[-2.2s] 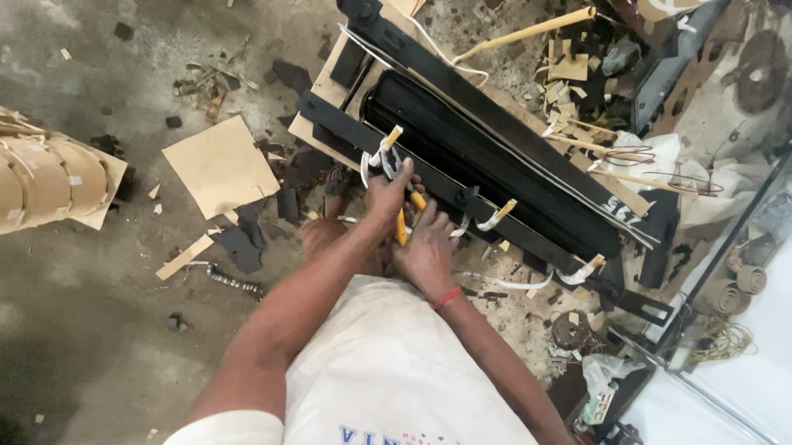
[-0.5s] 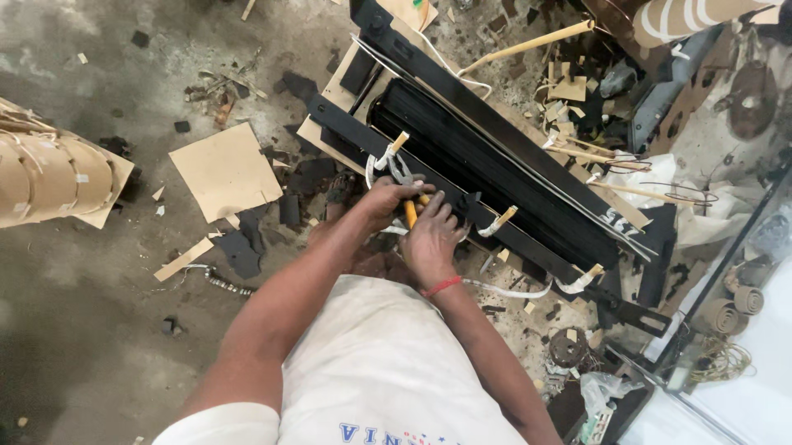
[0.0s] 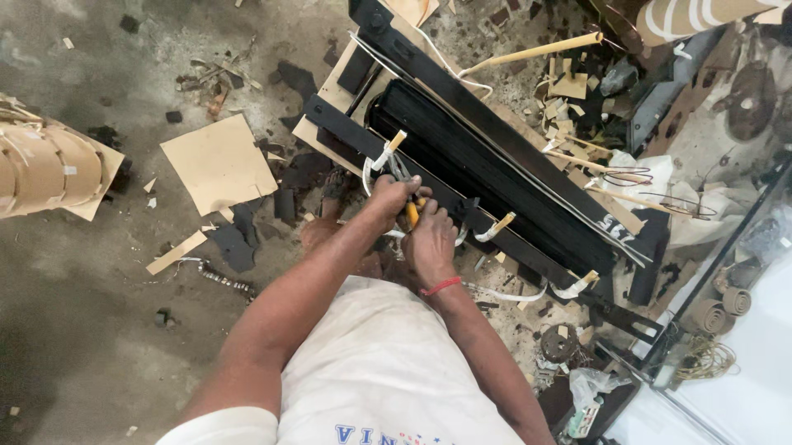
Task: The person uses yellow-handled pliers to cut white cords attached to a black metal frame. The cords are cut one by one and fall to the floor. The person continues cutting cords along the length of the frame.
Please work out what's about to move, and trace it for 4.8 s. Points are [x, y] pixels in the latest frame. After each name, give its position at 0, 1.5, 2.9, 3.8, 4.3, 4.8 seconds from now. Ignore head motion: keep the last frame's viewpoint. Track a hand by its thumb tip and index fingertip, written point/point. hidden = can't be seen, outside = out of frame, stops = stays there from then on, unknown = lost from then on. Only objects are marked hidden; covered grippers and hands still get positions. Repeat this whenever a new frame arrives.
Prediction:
yellow-handled pliers: [410, 198] [411, 193] [418, 195] [442, 238] [437, 251] [456, 248]
white cord with paper-wrapped end: [389, 148] [389, 148] [389, 148] [409, 170] [432, 169] [420, 164]
left hand: [419, 176]/[425, 187] [418, 182]/[412, 181] [378, 178]/[377, 174] [397, 171]/[395, 185] [451, 146]/[446, 140] [447, 197]/[445, 188]
right hand: [410, 235]/[427, 211] [415, 227]/[433, 196] [422, 237]/[433, 218] [442, 282]/[440, 263] [434, 283]/[432, 261] [443, 282]/[442, 262]

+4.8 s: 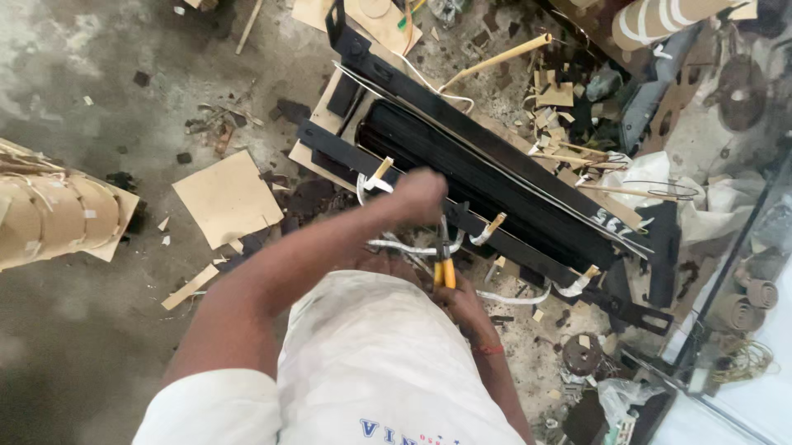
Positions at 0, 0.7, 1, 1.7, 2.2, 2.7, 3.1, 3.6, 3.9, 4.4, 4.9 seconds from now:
yellow-handled pliers: [444, 257] [466, 258] [470, 267] [426, 248] [419, 246] [431, 268] [462, 288] [425, 258] [418, 228] [427, 214] [424, 215]
white cord with paper-wrapped end: [377, 176] [374, 172] [373, 172] [380, 170] [374, 187] [372, 184] [390, 183] [393, 189] [395, 194] [401, 194] [399, 189]
left hand: [427, 209]/[424, 200] [447, 190]/[444, 184] [386, 208]/[377, 200] [386, 170]/[377, 167] [360, 191]/[367, 170] [387, 169]/[377, 160] [401, 167]/[393, 160] [401, 179]/[403, 179] [404, 186]/[403, 184] [403, 191]/[404, 188] [401, 188]/[396, 180]
right hand: [434, 292]/[433, 273] [449, 290]/[451, 270] [452, 299]/[456, 279] [417, 279]/[425, 258] [411, 276]/[419, 250] [418, 296]/[423, 279] [439, 311]/[447, 289] [411, 283]/[415, 262] [415, 255]/[430, 231] [436, 246]/[448, 229] [432, 240]/[438, 219]

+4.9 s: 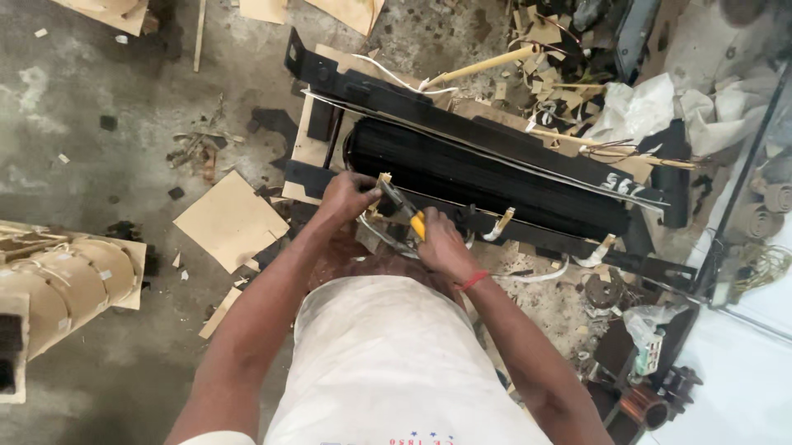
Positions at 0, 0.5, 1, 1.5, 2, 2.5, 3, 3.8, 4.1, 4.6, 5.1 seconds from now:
yellow-handled pliers: [411, 214] [414, 207] [417, 205] [408, 216] [408, 196] [393, 209] [412, 200] [418, 194] [418, 191] [430, 209] [451, 299]
white cord with paper-wrapped end: [379, 193] [373, 188] [373, 189] [371, 186] [366, 179] [366, 181] [372, 178] [371, 194] [371, 191] [363, 194] [354, 205]
left hand: [381, 192]/[375, 183] [378, 187]/[371, 179] [375, 182]/[375, 178] [378, 178]/[378, 175] [375, 164]/[368, 164] [373, 169]/[368, 158] [374, 175]/[370, 162] [372, 175]/[370, 163] [372, 172]/[368, 163] [372, 185]/[367, 171] [360, 181]/[356, 181]
right hand: [425, 237]/[425, 213] [431, 233]/[430, 213] [426, 228]/[428, 210] [415, 236]/[419, 221] [424, 219]/[420, 204] [396, 231]/[398, 214] [416, 223]/[415, 210] [437, 200]/[436, 188] [435, 199]/[434, 190] [449, 221]/[450, 210] [449, 326]/[453, 314]

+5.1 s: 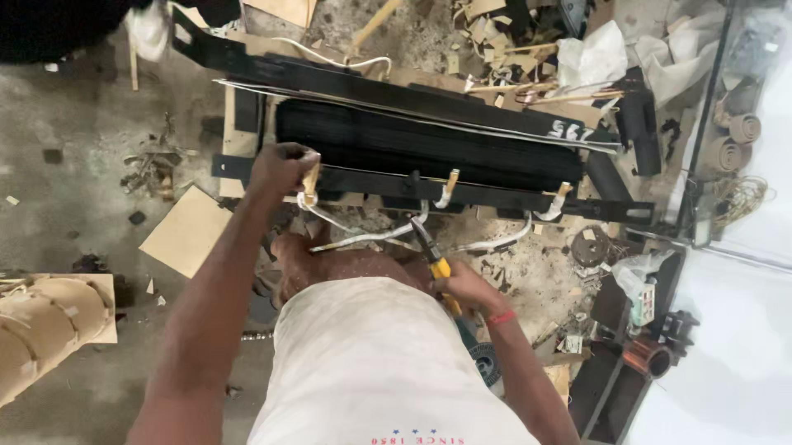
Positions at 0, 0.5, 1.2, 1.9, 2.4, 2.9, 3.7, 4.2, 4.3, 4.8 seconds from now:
yellow-handled pliers: [434, 260] [433, 255] [435, 241] [428, 237] [443, 239] [454, 235] [450, 220] [450, 224] [451, 220] [439, 224]
white cord with paper-wrapped end: [311, 178] [284, 163] stops
white cord with paper-wrapped end: [449, 188] [416, 188] [419, 180] [422, 181] [425, 178] [425, 177] [421, 176] [421, 177] [425, 175] [419, 173]
left hand: [315, 154]/[314, 156] [403, 194]/[395, 178] [395, 188]/[395, 186] [412, 198]/[415, 201] [409, 195]/[404, 191] [412, 178]/[412, 172] [408, 203]/[408, 202] [411, 210]/[414, 213] [404, 213]/[408, 215] [395, 207]/[394, 205]
right hand: [435, 286]/[439, 274] [427, 287]/[426, 287] [441, 269]/[431, 254] [420, 252]/[415, 250] [444, 265]/[435, 258] [454, 263]/[446, 259] [462, 241]/[466, 217] [452, 250]/[458, 233] stops

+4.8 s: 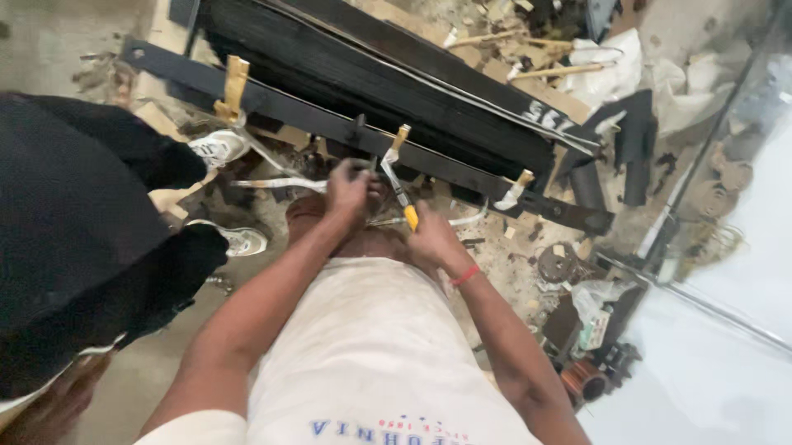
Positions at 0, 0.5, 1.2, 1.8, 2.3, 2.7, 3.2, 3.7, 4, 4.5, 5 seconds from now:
yellow-handled pliers: [405, 205] [408, 239] [424, 229] [430, 230] [429, 228] [426, 234] [432, 232] [449, 242] [443, 240] [444, 224] [443, 117]
white cord with paper-wrapped end: [396, 143] [392, 159] [411, 150] [421, 135] [402, 147] [402, 144] [402, 140] [403, 140] [405, 140] [409, 136] [412, 140]
left hand: [363, 176]/[363, 174] [381, 165]/[376, 160] [415, 168]/[413, 128] [423, 109]/[418, 118] [369, 172]/[369, 154] [443, 132]/[441, 134] [457, 133]/[459, 129] [410, 142]/[398, 130] [409, 143]/[399, 137] [412, 147]/[402, 143] [417, 152]/[403, 140]
right hand: [410, 234]/[419, 218] [414, 268]/[413, 251] [418, 259]/[421, 241] [418, 256]/[420, 246] [418, 255]/[421, 242] [417, 259]/[417, 251] [421, 258]/[414, 252] [434, 258]/[432, 253] [427, 259]/[421, 261] [431, 244]/[430, 239] [418, 131]/[435, 134]

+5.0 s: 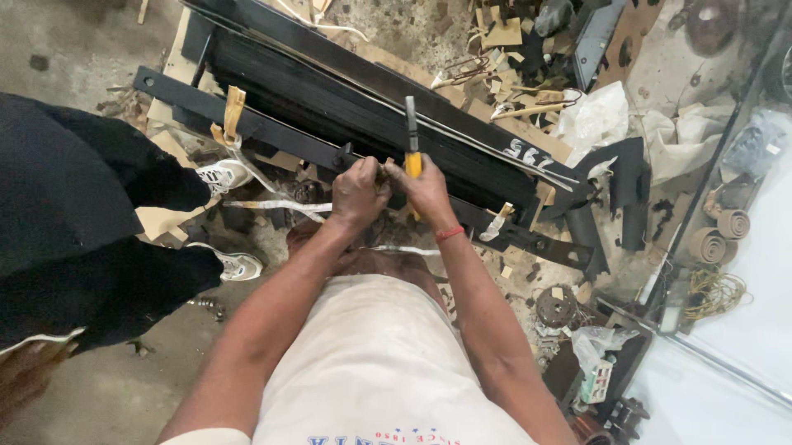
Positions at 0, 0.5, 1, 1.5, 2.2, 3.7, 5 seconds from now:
yellow-handled pliers: [412, 150] [407, 140] [400, 148] [431, 212] [390, 217] [392, 192] [405, 168]
white cord with paper-wrapped end: [384, 172] [381, 169] [376, 181] [379, 187] [363, 175] [353, 164] [350, 163]
left hand: [388, 183]/[375, 172] [386, 180]/[373, 172] [382, 215]/[377, 204] [375, 214]/[372, 214] [370, 177]/[362, 166] [356, 150]/[354, 145] [350, 151]/[355, 141]
right hand: [388, 163]/[406, 166] [385, 163]/[396, 156] [380, 163]/[401, 161] [415, 227]/[420, 222] [383, 239]/[394, 222] [396, 218]/[405, 203] [422, 176]/[421, 161]

